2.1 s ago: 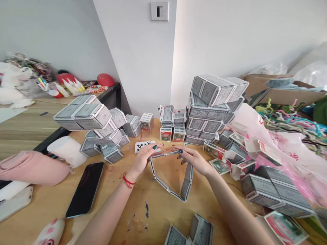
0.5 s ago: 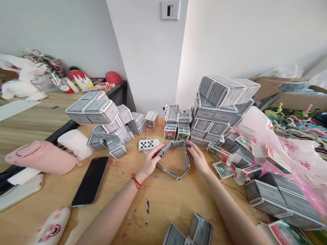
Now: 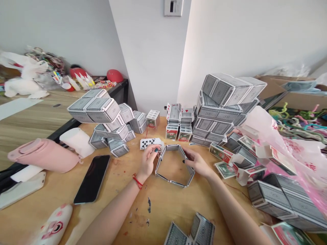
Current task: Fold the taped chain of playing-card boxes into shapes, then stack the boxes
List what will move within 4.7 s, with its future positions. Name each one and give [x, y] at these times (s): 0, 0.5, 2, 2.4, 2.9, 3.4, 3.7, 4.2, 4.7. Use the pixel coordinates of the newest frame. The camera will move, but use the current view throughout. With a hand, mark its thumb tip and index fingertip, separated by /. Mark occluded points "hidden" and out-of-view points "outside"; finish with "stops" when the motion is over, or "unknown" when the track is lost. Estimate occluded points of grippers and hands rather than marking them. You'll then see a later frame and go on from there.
taped loop of folded playing cards: [175, 165] [182, 186] [174, 172] [174, 166] [175, 164] [176, 168] [175, 170] [177, 177] [177, 170]
left hand: [156, 151]/[160, 148] [165, 168]/[175, 156] [160, 164]/[164, 148] [159, 152]/[158, 149] [159, 160]/[166, 147] [159, 148]/[169, 151] [155, 145]/[169, 155] [162, 148]/[174, 161] [157, 146]/[171, 152]
right hand: [183, 162]/[178, 147] [191, 163]/[184, 153] [187, 155]/[184, 146] [190, 161]/[185, 149] [192, 161]/[184, 149] [189, 151]/[182, 151] [189, 152]/[180, 156] [186, 158]/[177, 164] [194, 151]/[185, 150]

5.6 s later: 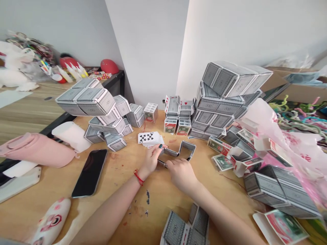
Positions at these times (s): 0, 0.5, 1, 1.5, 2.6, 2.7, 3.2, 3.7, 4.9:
taped loop of folded playing cards: [177, 154] [176, 153] [177, 159] [175, 161] [176, 166] [176, 166] [177, 163] [177, 164] [176, 162]
left hand: [162, 147]/[167, 148] [163, 146]/[168, 145] [163, 145]/[168, 145] [162, 145]/[166, 145] [168, 150]/[170, 146] [168, 150]/[170, 146] [166, 148]/[170, 147] [156, 142]/[168, 149] [153, 143]/[163, 145]
right hand: [174, 169]/[170, 171] [170, 169]/[170, 173] [193, 165]/[185, 158] [187, 166]/[182, 171] [180, 156]/[178, 148] [180, 156]/[178, 150] [184, 153]/[181, 142] [196, 141]/[185, 147] [192, 145]/[184, 140]

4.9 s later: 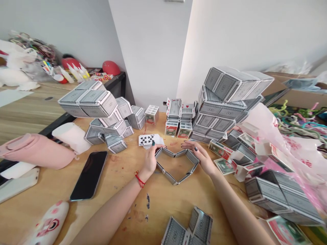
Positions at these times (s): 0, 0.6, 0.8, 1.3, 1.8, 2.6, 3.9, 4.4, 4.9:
taped loop of folded playing cards: [177, 165] [175, 164] [176, 160] [177, 160] [175, 154] [178, 153] [170, 156] [170, 156] [171, 159]
flat L-shaped playing-card panel: [189, 230] [189, 230] [189, 230] [189, 230] [191, 202] [199, 173] [181, 143] [179, 147] [179, 151]
left hand: [154, 145]/[164, 148] [154, 144]/[166, 150] [161, 148]/[170, 149] [159, 149]/[166, 158] [162, 152]/[165, 150] [163, 154]/[164, 156] [173, 164]/[167, 145] [177, 164]/[166, 142] [177, 165]/[174, 149]
right hand: [194, 149]/[185, 143] [194, 144]/[183, 150] [192, 139]/[186, 142] [200, 210]/[193, 205] [209, 187]/[206, 188] [201, 192]/[198, 172] [177, 156]/[174, 138] [176, 160]/[170, 146] [181, 161]/[171, 154]

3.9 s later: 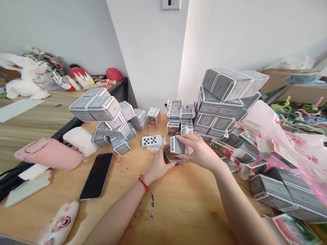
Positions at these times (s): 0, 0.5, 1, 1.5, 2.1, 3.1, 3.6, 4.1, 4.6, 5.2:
taped loop of folded playing cards: [173, 156] [172, 156] [173, 158] [173, 157] [174, 155] [185, 160] stops
flat L-shaped playing-card panel: [182, 142] [180, 147] [181, 150] [182, 149] [181, 140] [180, 135] [185, 139] [192, 146] stops
left hand: [176, 163]/[169, 145] [180, 164]/[168, 142] [180, 164]/[175, 148] [179, 164]/[172, 143] [172, 158]/[167, 145] [171, 146]/[169, 139] [175, 149]/[171, 144] [177, 157]/[172, 156] stops
right hand: [179, 155]/[175, 137] [178, 159]/[172, 145] [183, 160]/[173, 153] [181, 158]/[174, 148] [178, 157]/[169, 152] [185, 143]/[191, 127] [188, 147]/[189, 140] [195, 154]/[193, 150] [196, 156]/[195, 152] [197, 157]/[194, 153]

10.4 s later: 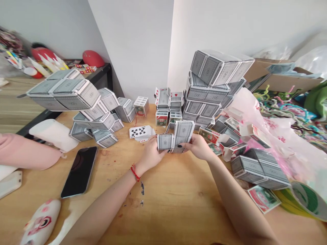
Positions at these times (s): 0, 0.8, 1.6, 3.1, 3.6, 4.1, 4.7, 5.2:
taped loop of folded playing cards: [174, 148] [172, 148] [173, 148] [170, 139] stops
flat L-shaped playing-card panel: [176, 137] [176, 138] [177, 139] [181, 139] [183, 135] [191, 135] [202, 145] [185, 133]
left hand: [167, 149]/[167, 141] [162, 146]/[161, 146] [166, 153]/[160, 135] [167, 158]/[168, 141] [166, 157]/[167, 140] stops
right hand: [180, 145]/[180, 144] [180, 146]/[181, 147] [180, 147]/[179, 144] [170, 156]/[166, 147] [171, 152]/[171, 144] [174, 152]/[170, 150] [179, 153]/[177, 159] [174, 148]/[171, 146]

